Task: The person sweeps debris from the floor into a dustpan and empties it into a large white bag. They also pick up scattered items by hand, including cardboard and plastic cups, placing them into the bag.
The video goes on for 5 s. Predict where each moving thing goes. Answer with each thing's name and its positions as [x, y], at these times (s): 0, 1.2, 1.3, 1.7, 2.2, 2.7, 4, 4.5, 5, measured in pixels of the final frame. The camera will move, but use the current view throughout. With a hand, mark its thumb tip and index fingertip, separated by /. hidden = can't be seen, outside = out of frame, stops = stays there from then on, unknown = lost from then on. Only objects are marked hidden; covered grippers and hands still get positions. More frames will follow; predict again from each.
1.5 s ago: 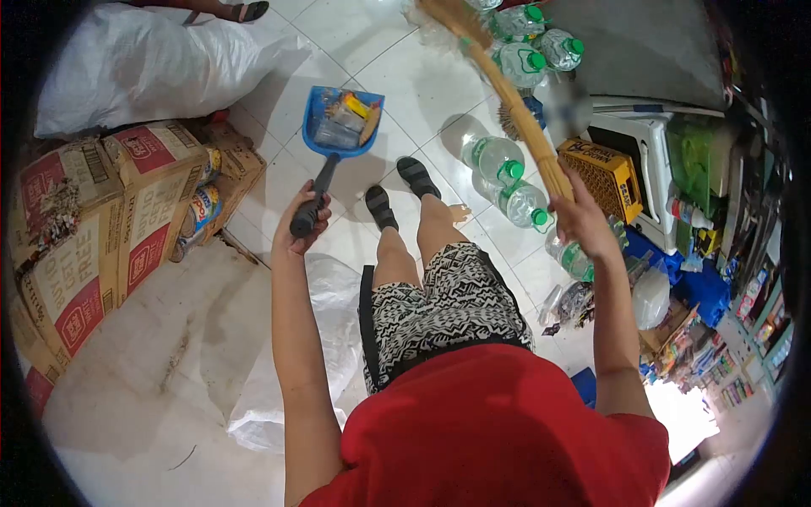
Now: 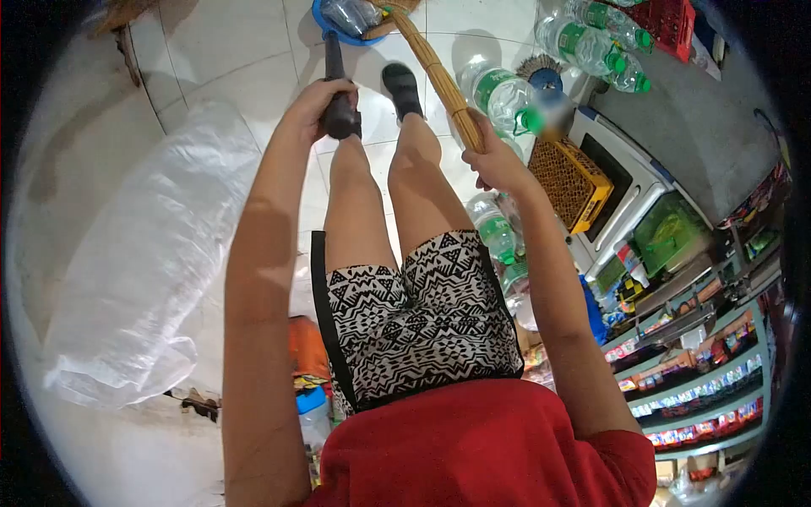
blue dustpan with black handle: [345, 23] [86, 229] [62, 290] [74, 399] [74, 383] [70, 370] [251, 297] [282, 214] [284, 210]
soft straw broom: [428, 63] outside outside outside outside outside [199, 499] [167, 482] outside
bunch of crumpled plastic and wrappers: [352, 15] outside outside outside [161, 492] hidden hidden hidden hidden
left hand: [356, 87]/[352, 89] outside/[313, 506] outside outside [224, 442]/[203, 451] [235, 432]/[219, 451] [306, 383]/[309, 381] [296, 311]/[297, 307] [287, 323]/[294, 317]
right hand: [467, 158]/[476, 117] [491, 479]/[473, 497] outside outside [304, 502]/outside outside [320, 459]/[292, 484] [312, 471]/[291, 503] [329, 487]/outside

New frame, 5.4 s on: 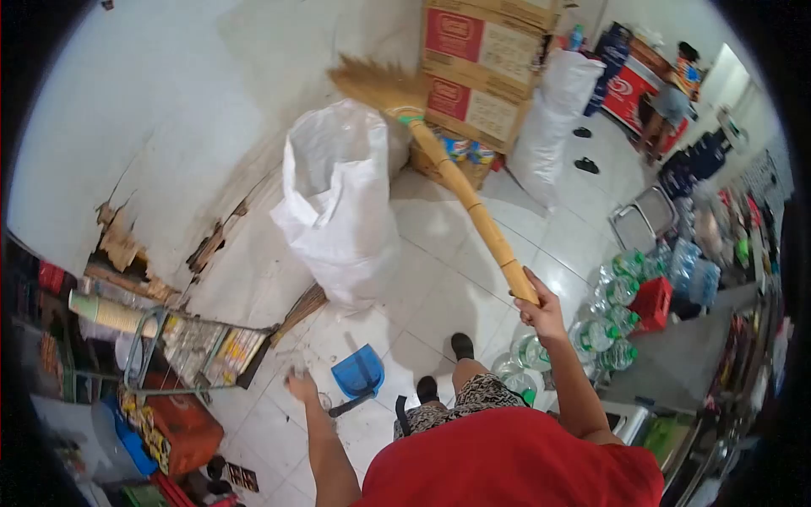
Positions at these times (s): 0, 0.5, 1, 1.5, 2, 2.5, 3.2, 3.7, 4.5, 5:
soft straw broom: [446, 167] [449, 121] [509, 242] [506, 237] [518, 225] [526, 239] [540, 258] [538, 254] [475, 263] [423, 306]
large white woven sack: [340, 203] [333, 183] [328, 193] [332, 205] [323, 227] [331, 214] [330, 211] [332, 213] [358, 194] [358, 194]
left hand: [306, 369]/[292, 365] [363, 180]/[348, 155] [372, 183]/[364, 180] [372, 141]/[358, 132] [321, 198]/[315, 198] [338, 192]/[332, 187] [353, 217]/[351, 213] [314, 184]/[309, 176] [301, 384]/[281, 384] [340, 410]/[325, 414]
right hand: [516, 302]/[524, 268] [508, 201]/[510, 187] [525, 257]/[525, 259] [526, 251]/[522, 255] [515, 249]/[526, 252] [522, 258]/[526, 260] [534, 278]/[536, 279] [532, 274]/[537, 275] [491, 255]/[491, 263] [459, 284]/[458, 292]

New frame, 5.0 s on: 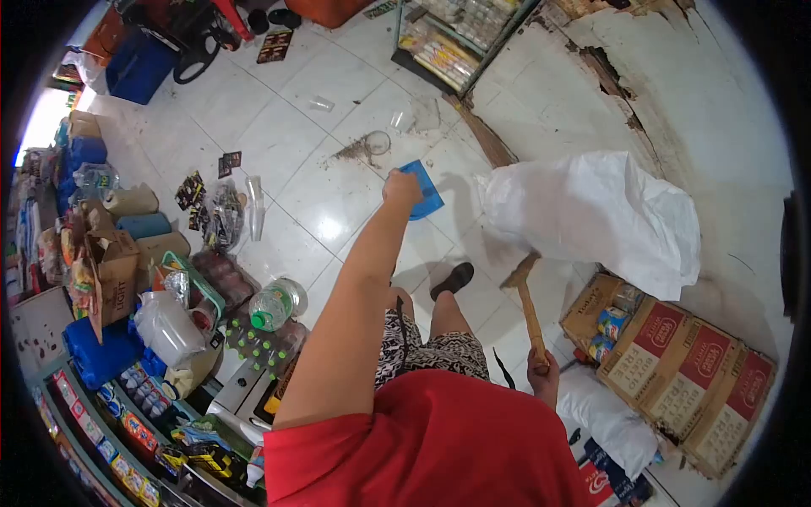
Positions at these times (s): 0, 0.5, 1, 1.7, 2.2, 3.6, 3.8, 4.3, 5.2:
blue dustpan with black handle: [422, 191] [392, 192] [317, 196] [325, 176] stops
soft straw broom: [528, 308] [479, 235] [372, 123] [433, 83] [272, 134] [290, 165] [291, 165] [294, 162] [286, 171]
translucent plastic container: [403, 122] [403, 122] [403, 122] [403, 122] [403, 122] [403, 122] [403, 122] [403, 122] [371, 119]
left hand: [420, 195]/[411, 173] [344, 197]/[337, 184] [294, 210]/[283, 209] [278, 165]/[276, 161] [291, 154]/[274, 140] [265, 152]/[253, 159] [271, 155]/[260, 162] [280, 148]/[265, 156] [267, 152]/[248, 166]
right hand: [548, 350]/[538, 346] [518, 335]/[515, 320] [472, 177]/[458, 161] [463, 116]/[465, 109] [272, 133]/[278, 140] [380, 113]/[381, 112] [380, 121]/[380, 114] [418, 112]/[436, 102] [371, 111]/[382, 114]

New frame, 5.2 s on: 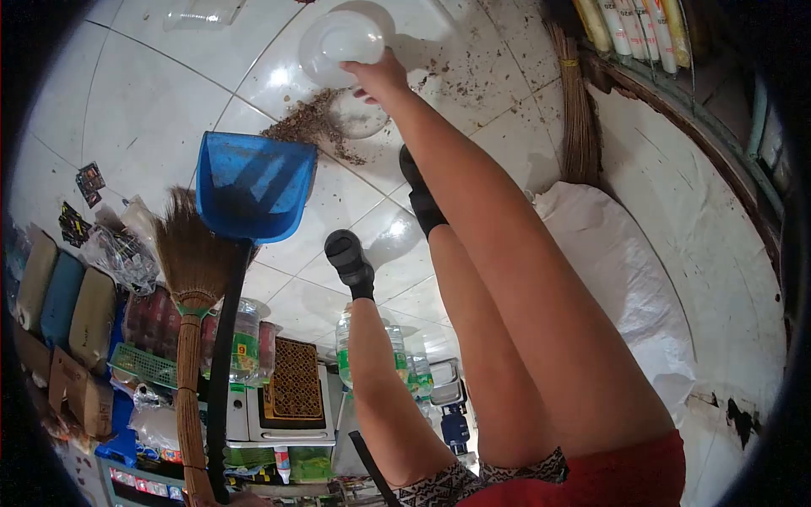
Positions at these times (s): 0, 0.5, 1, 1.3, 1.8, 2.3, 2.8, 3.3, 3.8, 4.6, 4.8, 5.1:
blue dustpan with black handle: [256, 188] [255, 187] [255, 188] [255, 195] [302, 334] [419, 463] [483, 485] [487, 475] [488, 465] [504, 445] [512, 439] [519, 430]
soft straw broom: [189, 349] [188, 347] [189, 348] [187, 366] [210, 465] outside [530, 489] [512, 473] [500, 462] [519, 443] [526, 437] [530, 428]
translucent plastic container: [345, 46] [497, 6] [483, 18] [475, 33] [547, 383] [476, 470] [393, 455] [423, 453] [408, 434] [474, 434] [486, 432] [511, 432]
left hand: [199, 482]/[201, 499] [198, 488]/outside [206, 492]/outside [194, 477]/[183, 478] [207, 483]/[194, 486] outside [526, 494]/[534, 495] [510, 474]/[515, 473] [498, 463]/[502, 461] [517, 443]/[519, 442] [523, 437]/[526, 436] [527, 429]/[530, 427]
right hand: [347, 57]/[379, 48] [513, 18]/[520, 14] [484, 42]/[491, 38] [479, 79]/[480, 65] [546, 352]/[551, 338] [451, 461]/[456, 454] [371, 452]/[370, 447] [409, 448]/[408, 444] [407, 427]/[406, 426] [465, 431]/[463, 429] [477, 431]/[473, 428] [503, 430]/[501, 428]

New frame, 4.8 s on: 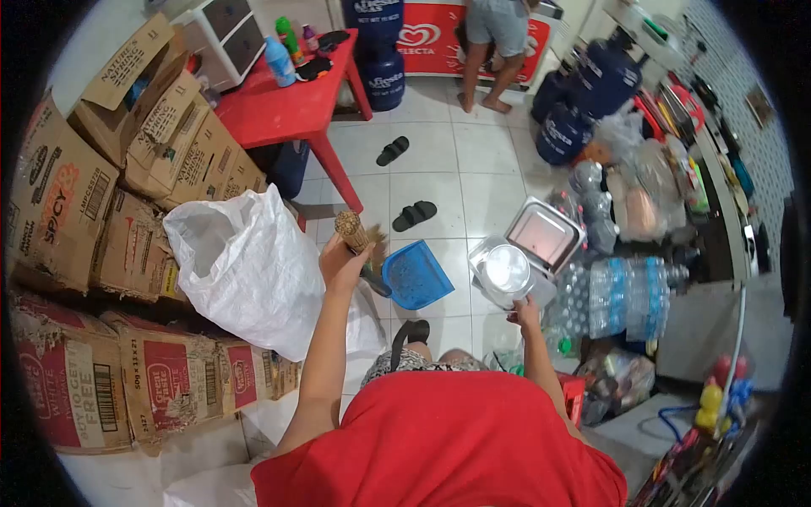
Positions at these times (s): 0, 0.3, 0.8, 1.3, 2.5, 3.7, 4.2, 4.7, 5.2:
blue dustpan with black handle: [416, 275] [395, 220] [379, 177] [432, 223] outside outside outside outside outside
soft straw broom: [359, 237] [351, 202] [365, 193] [403, 247] [355, 467] outside outside outside outside
translucent plastic container: [504, 270] [448, 154] [310, 86] [301, 92] hidden hidden hidden hidden hidden
left hand: [373, 248]/[359, 240] [362, 210]/[350, 207] [371, 197]/[359, 195] [416, 251]/[401, 249] outside outside outside outside outside
right hand: [515, 300]/[525, 291] [471, 181]/[475, 175] [328, 91]/[328, 94] [369, 162]/[365, 169] [362, 460]/[362, 457] outside outside outside outside

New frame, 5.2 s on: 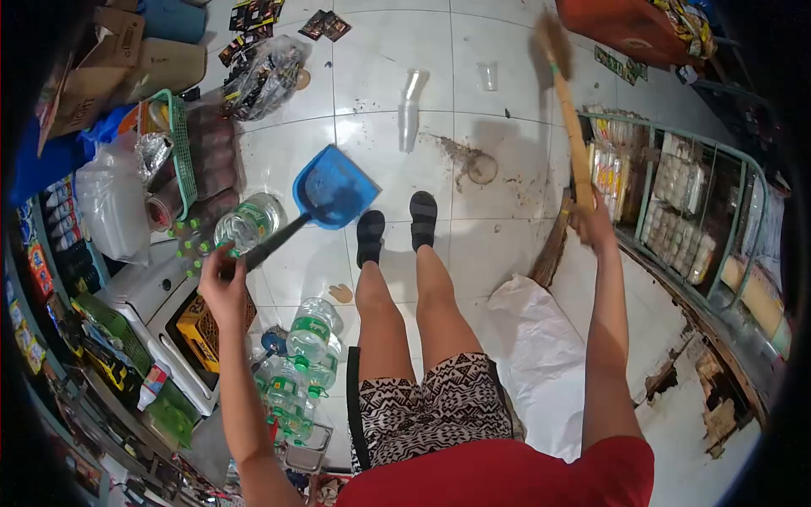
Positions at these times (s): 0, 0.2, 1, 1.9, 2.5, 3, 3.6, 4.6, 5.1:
blue dustpan with black handle: [335, 188] [354, 154] [370, 143] [321, 193] [342, 199] [353, 212] [359, 232] [577, 318] [618, 465]
soft straw broom: [569, 114] [545, 116] [463, 203] [357, 251] [406, 270] [449, 218] [385, 275] [588, 391] [618, 407]
stack of clear plastic cups: [409, 110] [409, 110] [436, 182] [324, 160] [364, 177] [360, 191] hidden [597, 299] [635, 432]
single clear plastic cup: [488, 76] [488, 76] [355, 145] [338, 176] [328, 194] [340, 206] hidden [447, 163] [521, 244]
left hand: [238, 260]/[230, 246] [263, 204]/[261, 186] [268, 202]/[267, 185] [258, 217]/[251, 200] [278, 275]/[278, 274] [284, 277]/[292, 279] [291, 290]/[297, 284] [405, 410]/[408, 402] outside/[546, 498]
right hand: [575, 208]/[584, 186] [545, 173]/[550, 163] [487, 354]/[500, 316] [382, 331]/[390, 301] [432, 353]/[439, 321] [455, 319]/[473, 281] [416, 356]/[419, 321] [598, 387]/[598, 386] [550, 425]/[571, 423]

